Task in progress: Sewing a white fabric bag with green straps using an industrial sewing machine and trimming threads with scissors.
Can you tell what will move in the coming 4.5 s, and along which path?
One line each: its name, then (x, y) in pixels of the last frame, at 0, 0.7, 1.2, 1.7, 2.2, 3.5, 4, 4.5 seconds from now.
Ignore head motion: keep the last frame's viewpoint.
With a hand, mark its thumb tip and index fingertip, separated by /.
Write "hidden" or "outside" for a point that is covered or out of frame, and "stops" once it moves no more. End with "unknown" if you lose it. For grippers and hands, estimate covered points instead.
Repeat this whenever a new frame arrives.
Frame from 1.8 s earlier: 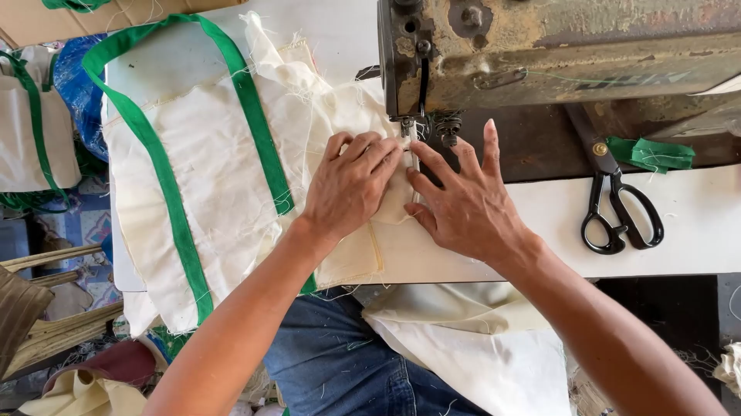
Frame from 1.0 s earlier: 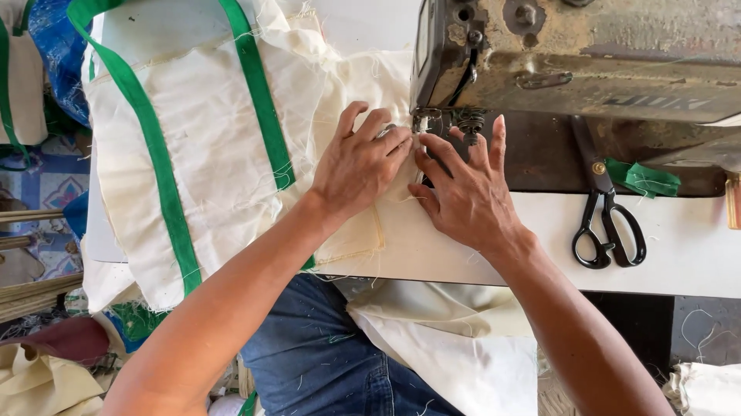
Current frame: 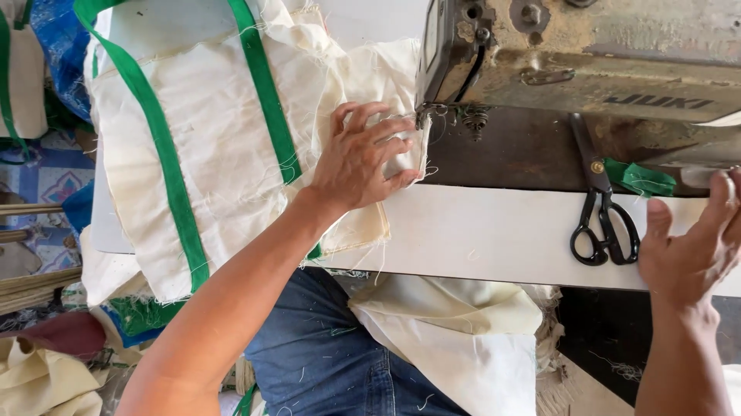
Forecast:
white fabric bag with green straps: (206, 156) (214, 151) (220, 131) (219, 123) (219, 118) (214, 133) stops
white fabric strip: (361, 92) (367, 82) (364, 66) (363, 54) (364, 45) (350, 36) (302, 27) (287, 194)
left hand: (420, 173)/(406, 152) (423, 159)/(407, 142) (423, 144)/(409, 125) (435, 141)/(402, 113) (436, 149)/(401, 92) (416, 130)/(405, 88) outside/(336, 9) (257, 204)/(257, 201)

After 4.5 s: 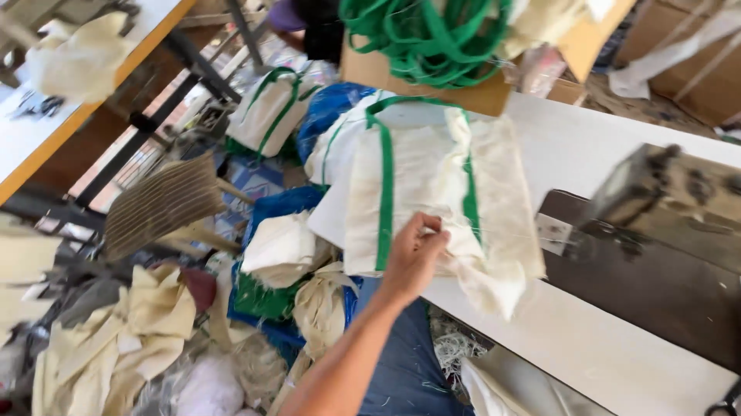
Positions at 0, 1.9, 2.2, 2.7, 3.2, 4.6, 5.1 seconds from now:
white fabric strip: (469, 237) (394, 298) (392, 290) (394, 312) (422, 275) (401, 325) (434, 354)
black scissors: hidden hidden (475, 379) (462, 396) outside hidden hidden
left hand: (449, 234)/(446, 234) (404, 279)/(432, 261) (391, 287)/(430, 268) (385, 323)/(447, 292) (417, 288)/(408, 276) (409, 355)/(418, 354) (417, 340)/(430, 326)

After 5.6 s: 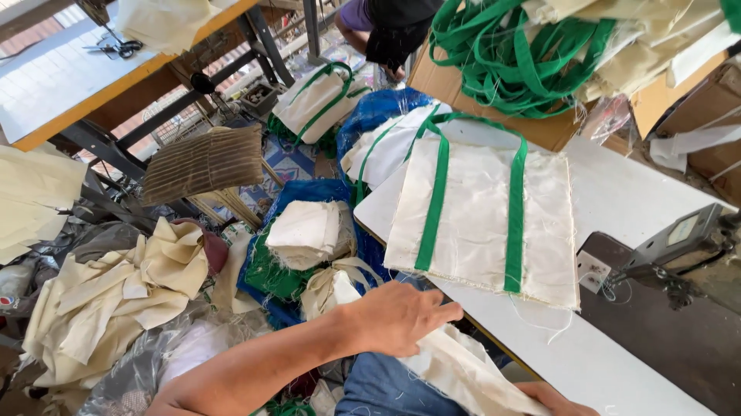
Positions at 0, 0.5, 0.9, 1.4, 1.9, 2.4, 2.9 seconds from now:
white fabric strip: (457, 367) (452, 364) (419, 341) (447, 322) (488, 380) (495, 360) (499, 367)
left hand: (416, 342)/(452, 320) (415, 322)/(433, 325) (423, 302)/(458, 311) (398, 223)/(385, 226) (497, 351)/(486, 332) (508, 341)/(478, 286) (531, 344)/(514, 322)
right hand: (521, 415)/(510, 382) (511, 383)/(518, 373) (448, 356)/(466, 352) (494, 395)/outside (488, 380)/(517, 339) (531, 343)/(524, 334) (517, 330)/(529, 321)

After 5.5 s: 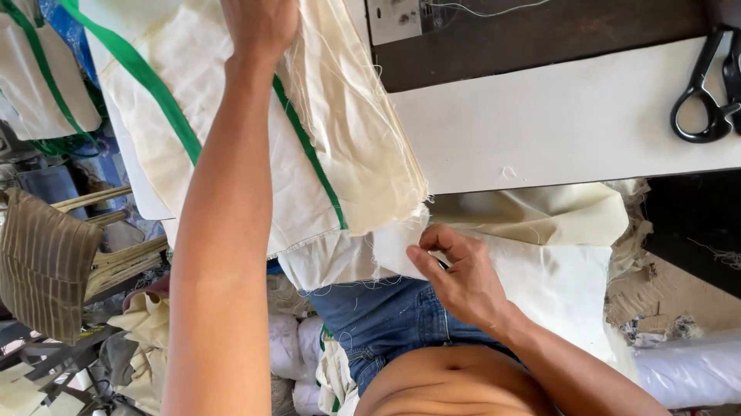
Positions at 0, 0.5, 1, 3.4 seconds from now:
right hand: (411, 252)/(417, 254) (428, 257)/(434, 265) (432, 252)/(446, 264) (406, 235)/(412, 204)

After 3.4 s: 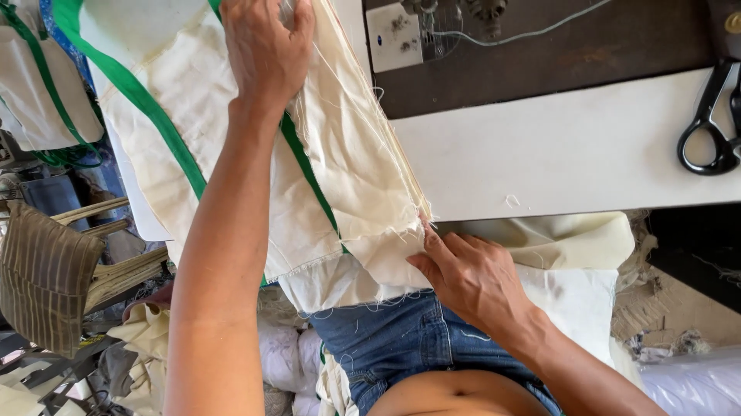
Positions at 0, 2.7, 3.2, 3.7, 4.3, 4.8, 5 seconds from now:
white fabric strip: (353, 150) (348, 149) (347, 152) (348, 148) (341, 140) stops
right hand: (413, 259)/(419, 227) (441, 224)/(439, 230) (395, 217)/(397, 192) stops

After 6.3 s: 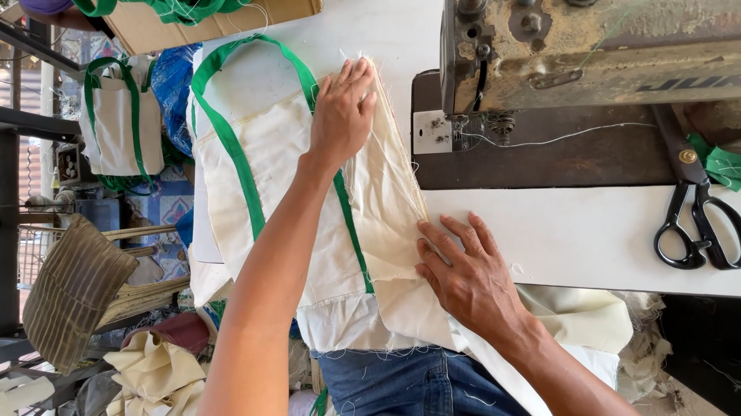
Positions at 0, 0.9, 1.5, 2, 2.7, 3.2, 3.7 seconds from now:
white fabric bag with green straps: (292, 196) (337, 241) (337, 238) (338, 226) (336, 224) (340, 236) (342, 235)
white fabric strip: (384, 202) (431, 262) (428, 261) (427, 251) (424, 251) (431, 255) (431, 255)
left hand: (369, 91)/(373, 71) (453, 191)/(459, 151) (459, 188)/(464, 149) (460, 177)/(461, 138) (459, 179)/(459, 142) (460, 182)/(460, 152) (461, 181)/(464, 152)
right hand: (422, 265)/(423, 245) (514, 152)/(522, 139) (457, 189)/(468, 144) (454, 183)/(464, 127) (460, 180)/(469, 130) (457, 189)/(460, 141) (455, 186)/(462, 137)

